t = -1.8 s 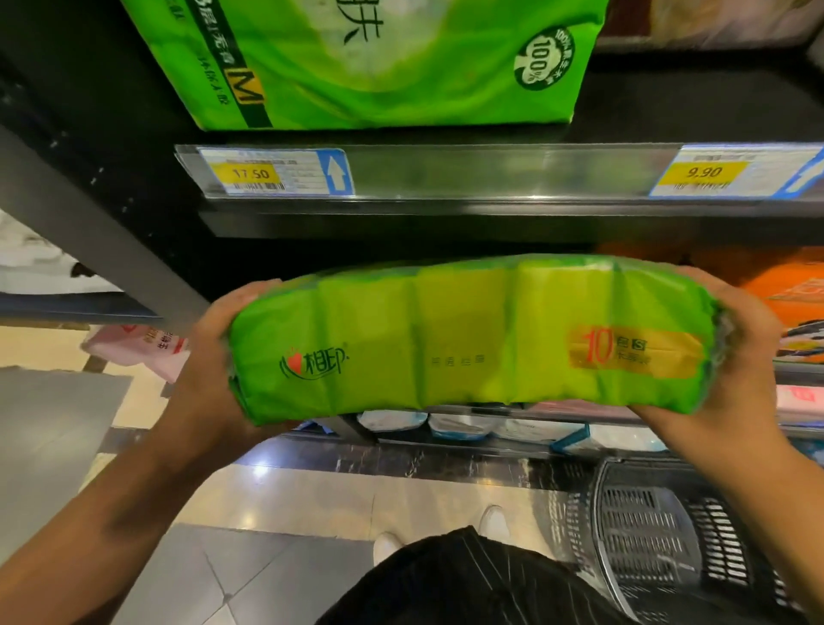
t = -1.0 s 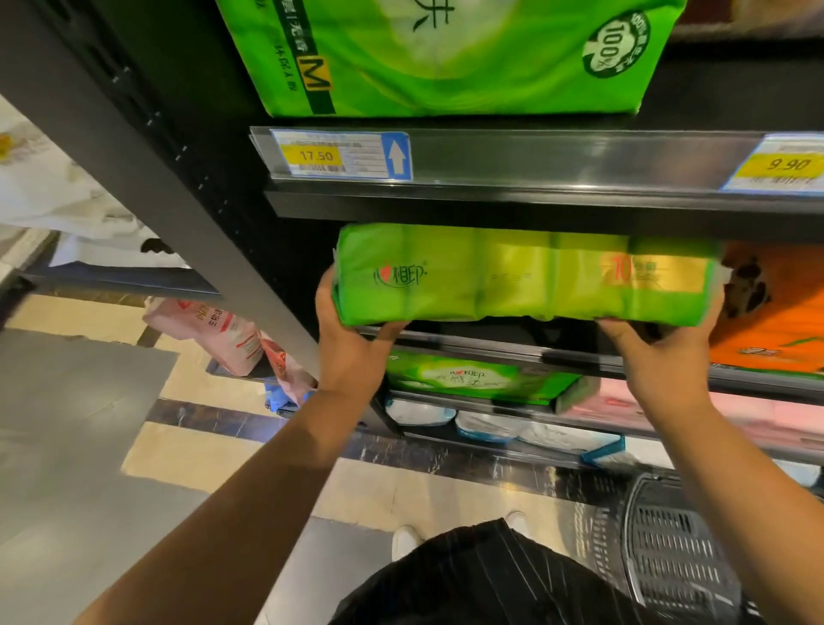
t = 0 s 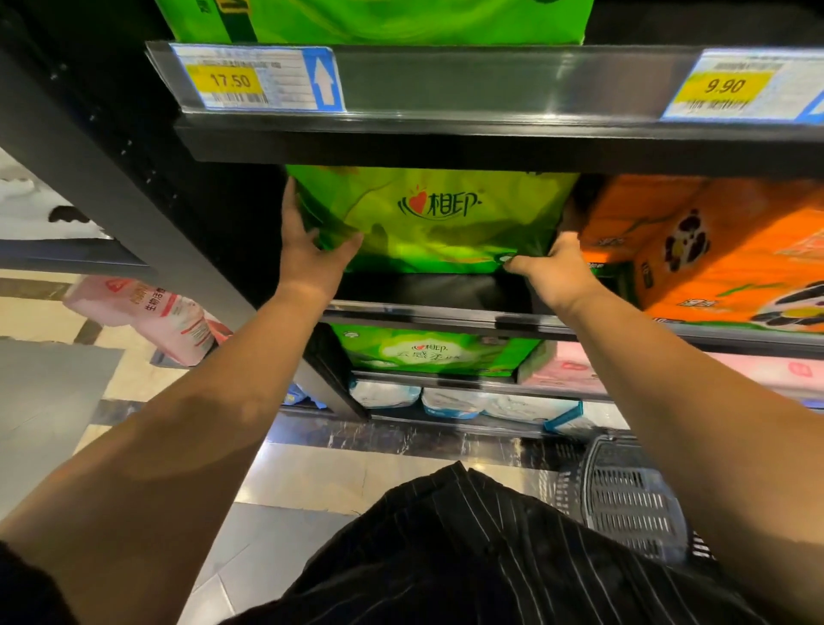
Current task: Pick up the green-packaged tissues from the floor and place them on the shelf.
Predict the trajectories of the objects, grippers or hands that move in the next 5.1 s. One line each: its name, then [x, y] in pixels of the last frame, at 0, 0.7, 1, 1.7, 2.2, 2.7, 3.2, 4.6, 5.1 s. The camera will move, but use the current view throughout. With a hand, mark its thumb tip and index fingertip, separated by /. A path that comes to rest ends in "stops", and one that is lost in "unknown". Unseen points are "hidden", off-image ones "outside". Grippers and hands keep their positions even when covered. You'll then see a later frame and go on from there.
green tissue pack: [435, 213] [423, 206] [422, 202] [423, 186] [423, 174] [423, 174] hidden hidden hidden
left hand: [358, 235]/[294, 183] [370, 286]/[370, 221] [374, 263]/[368, 198] [380, 265]/[361, 214] [328, 377]/[293, 308] outside outside outside outside
right hand: [499, 265]/[529, 246] [468, 284]/[465, 238] [463, 273]/[446, 213] [466, 283]/[458, 226] [394, 325]/[391, 255] outside/[30, 518] outside outside outside

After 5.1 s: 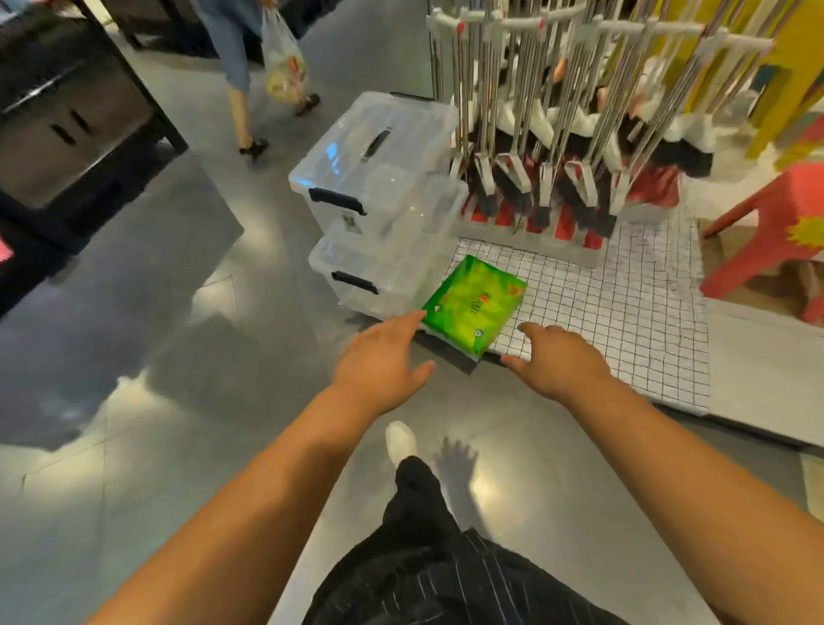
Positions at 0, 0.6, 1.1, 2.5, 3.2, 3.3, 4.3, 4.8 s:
green tissue pack: [474, 305] [474, 305] [469, 301] [497, 324] [520, 309] [522, 307] outside hidden
left hand: [435, 352]/[422, 300] [444, 244]/[433, 232] [460, 294]/[446, 289] [465, 298]/[443, 298] [477, 240]/[464, 248] [483, 227]/[470, 234] outside unknown
right hand: [500, 350]/[519, 323] [486, 244]/[498, 239] [492, 278]/[498, 269] [517, 285]/[532, 287] [563, 276]/[583, 283] [569, 277]/[590, 287] unknown

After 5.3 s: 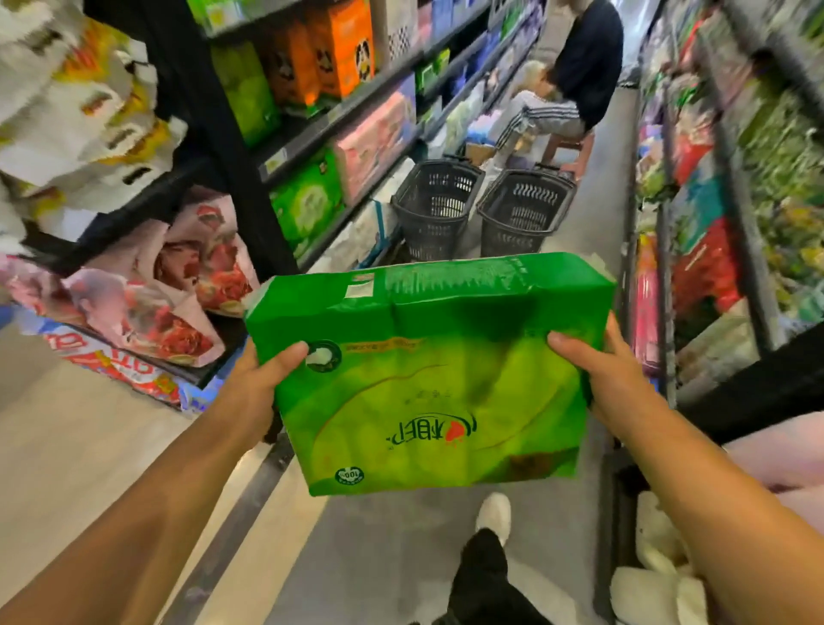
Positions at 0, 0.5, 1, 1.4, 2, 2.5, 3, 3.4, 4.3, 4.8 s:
green tissue pack: [431, 374] [451, 191] [419, 116] [387, 108] [338, 75] [317, 66] [293, 85] [284, 84] [274, 85] [265, 103]
left hand: [308, 351]/[301, 315] [382, 174]/[356, 168] [366, 111]/[335, 110] [357, 121]/[321, 106] [328, 114]/[297, 76] [309, 91]/[269, 70] [281, 125]/[246, 85] [271, 126]/[240, 89] [237, 85]/[199, 94] [253, 115]/[207, 117]
right hand: [547, 344]/[559, 299] [516, 145]/[516, 122] [461, 98]/[458, 63] [426, 99]/[402, 71] [377, 75]/[345, 41] [352, 71]/[329, 32] [332, 89]/[307, 49] [324, 83]/[306, 45] [280, 53]/[294, 79] [289, 101]/[291, 89]

